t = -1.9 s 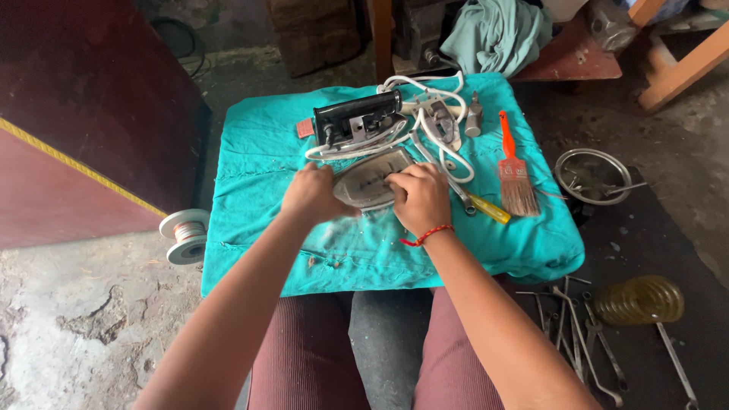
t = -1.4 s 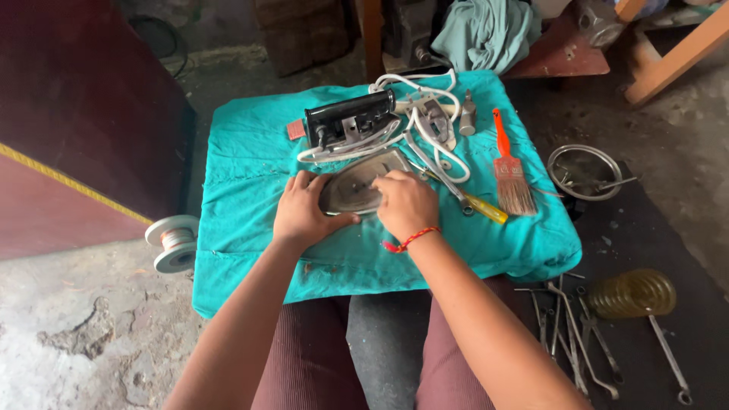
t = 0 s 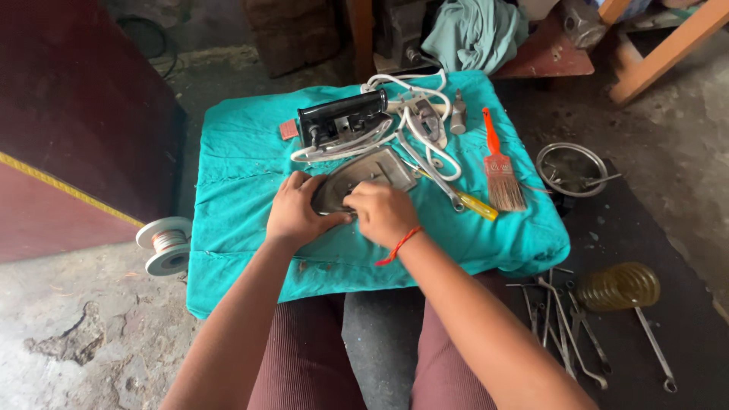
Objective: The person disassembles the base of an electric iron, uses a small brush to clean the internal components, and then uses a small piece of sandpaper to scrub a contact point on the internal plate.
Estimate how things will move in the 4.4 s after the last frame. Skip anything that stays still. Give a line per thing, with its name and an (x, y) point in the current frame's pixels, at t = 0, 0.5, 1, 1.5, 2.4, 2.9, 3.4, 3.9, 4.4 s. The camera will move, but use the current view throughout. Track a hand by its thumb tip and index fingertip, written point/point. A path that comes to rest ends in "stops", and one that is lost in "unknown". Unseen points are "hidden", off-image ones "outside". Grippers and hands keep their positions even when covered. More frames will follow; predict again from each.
metal iron soleplate: (361, 182) (368, 181) (378, 185) (375, 128) (350, 178) (345, 180) stops
small piece of brown sandpaper: hidden (406, 171) (415, 169) (411, 160) (395, 173) (401, 166) (368, 180) stops
left hand: (348, 221)/(323, 175) (355, 188)/(358, 166) (380, 179)/(366, 177) (370, 110)/(365, 132) (323, 177)/(283, 180) (307, 171)/(313, 164) (312, 174)/(310, 172) (319, 176)/(307, 176) (318, 176)/(306, 181)
right hand: (360, 205)/(348, 204) (403, 162)/(402, 160) (411, 162)/(407, 160) (411, 165)/(407, 159) (388, 174)/(394, 169) (397, 163)/(398, 158) (369, 186)/(363, 179) stops

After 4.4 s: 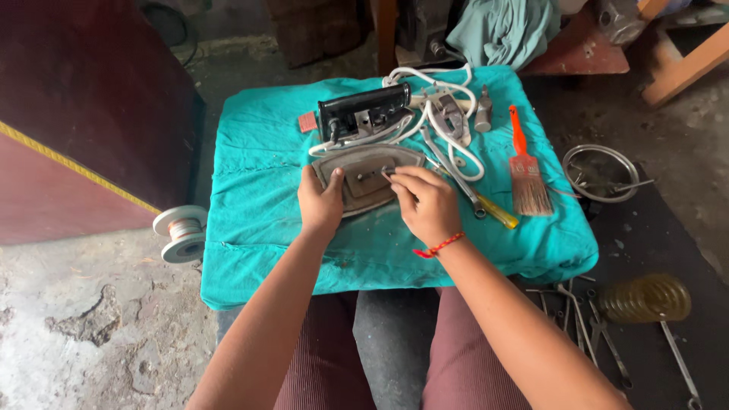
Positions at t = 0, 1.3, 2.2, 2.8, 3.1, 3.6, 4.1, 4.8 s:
small piece of brown sandpaper: (388, 174) (388, 176) (386, 178) (386, 179) (367, 184) (386, 176) (377, 181) (387, 180)
right hand: (394, 184)/(392, 175) (374, 206)/(382, 177) (379, 197)/(374, 179) (395, 197)/(393, 179) (363, 203)/(363, 183) (382, 183)/(384, 179) (382, 190)/(381, 184) (396, 187)/(386, 176)

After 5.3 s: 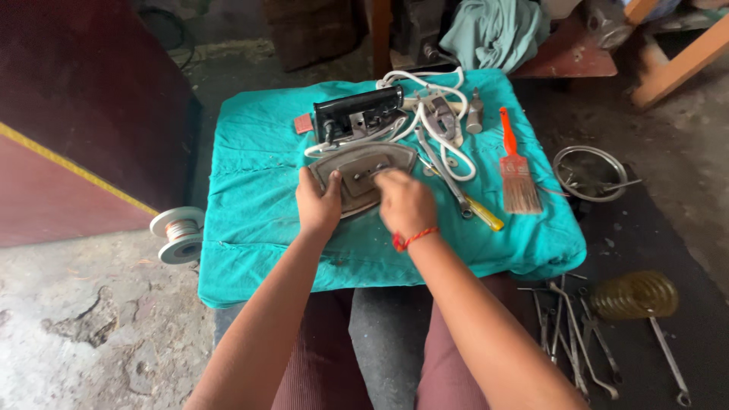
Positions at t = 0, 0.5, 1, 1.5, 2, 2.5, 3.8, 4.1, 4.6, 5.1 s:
small piece of brown sandpaper: (376, 182) (370, 184) (364, 186) hidden hidden hidden hidden hidden (362, 177) hidden
right hand: (388, 187)/(376, 178) (381, 195)/(366, 185) (375, 197)/(361, 189) (370, 199)/(360, 195) (369, 198)/(356, 191) (377, 195)/(364, 189) (382, 189)/(370, 187) (394, 174)/(380, 170) (373, 180)/(362, 177) (397, 179)/(380, 172)

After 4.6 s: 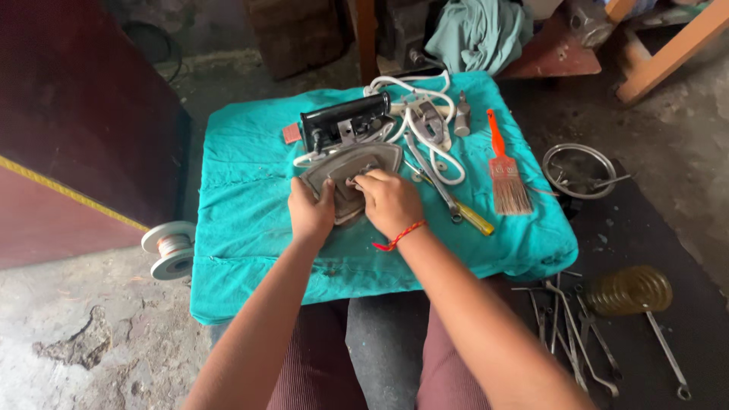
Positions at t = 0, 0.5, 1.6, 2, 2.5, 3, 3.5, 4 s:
small piece of brown sandpaper: (353, 183) hidden hidden hidden hidden hidden (395, 165) (387, 186)
left hand: (330, 181)/(313, 190) (330, 184)/(313, 191) (333, 180)/(314, 188) (332, 180)/(314, 187) (331, 180)/(313, 188) (332, 180)/(316, 187) (322, 184)/(314, 176) (327, 180)/(319, 177)
right hand: (364, 186)/(353, 183) (388, 184)/(371, 178) (383, 184)/(368, 177) (382, 190)/(365, 184) (373, 195)/(356, 192) (361, 205)/(348, 200) (397, 167)/(391, 163) (388, 180)/(382, 178)

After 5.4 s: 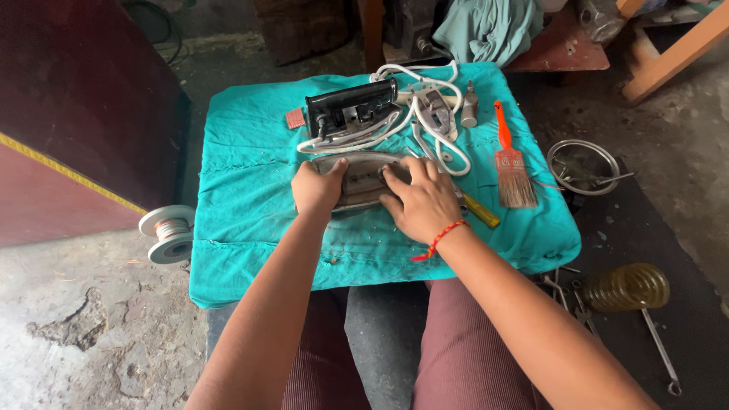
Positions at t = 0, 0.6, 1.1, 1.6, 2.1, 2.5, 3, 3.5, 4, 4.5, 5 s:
right hand: (383, 199)/(383, 171) (395, 170)/(395, 167) (384, 176)/(384, 164) (383, 183)/(381, 161) (363, 194)/(380, 153) (360, 191)/(383, 149) (363, 201)/(382, 160) (372, 217)/(388, 172) (379, 221)/(390, 178) (385, 203)/(391, 171) (392, 173)/(392, 172)

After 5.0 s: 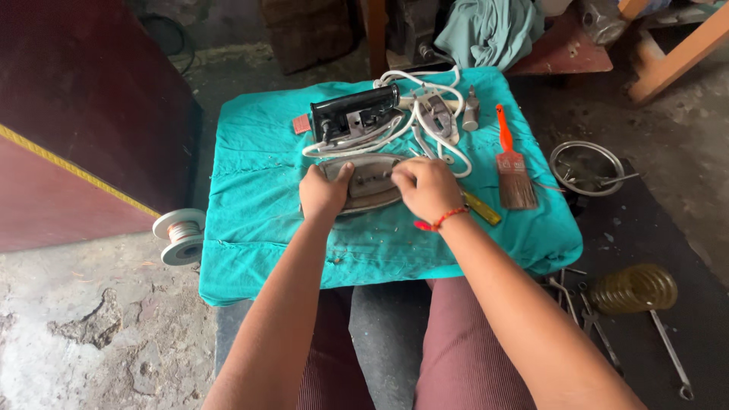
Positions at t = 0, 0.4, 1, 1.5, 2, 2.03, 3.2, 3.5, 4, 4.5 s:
small piece of brown sandpaper: (394, 172) (391, 166) (386, 157) (372, 169) (370, 165) (369, 165) (357, 175) (355, 175) (363, 176) (386, 162)
right hand: (394, 174)/(394, 173) (371, 170)/(369, 166) (387, 169)/(384, 153) (377, 171)/(367, 159) (372, 174)/(368, 161) (372, 174)/(368, 160) (365, 179)/(361, 167) (363, 178)/(360, 165) (370, 179)/(366, 165) (390, 174)/(385, 159)

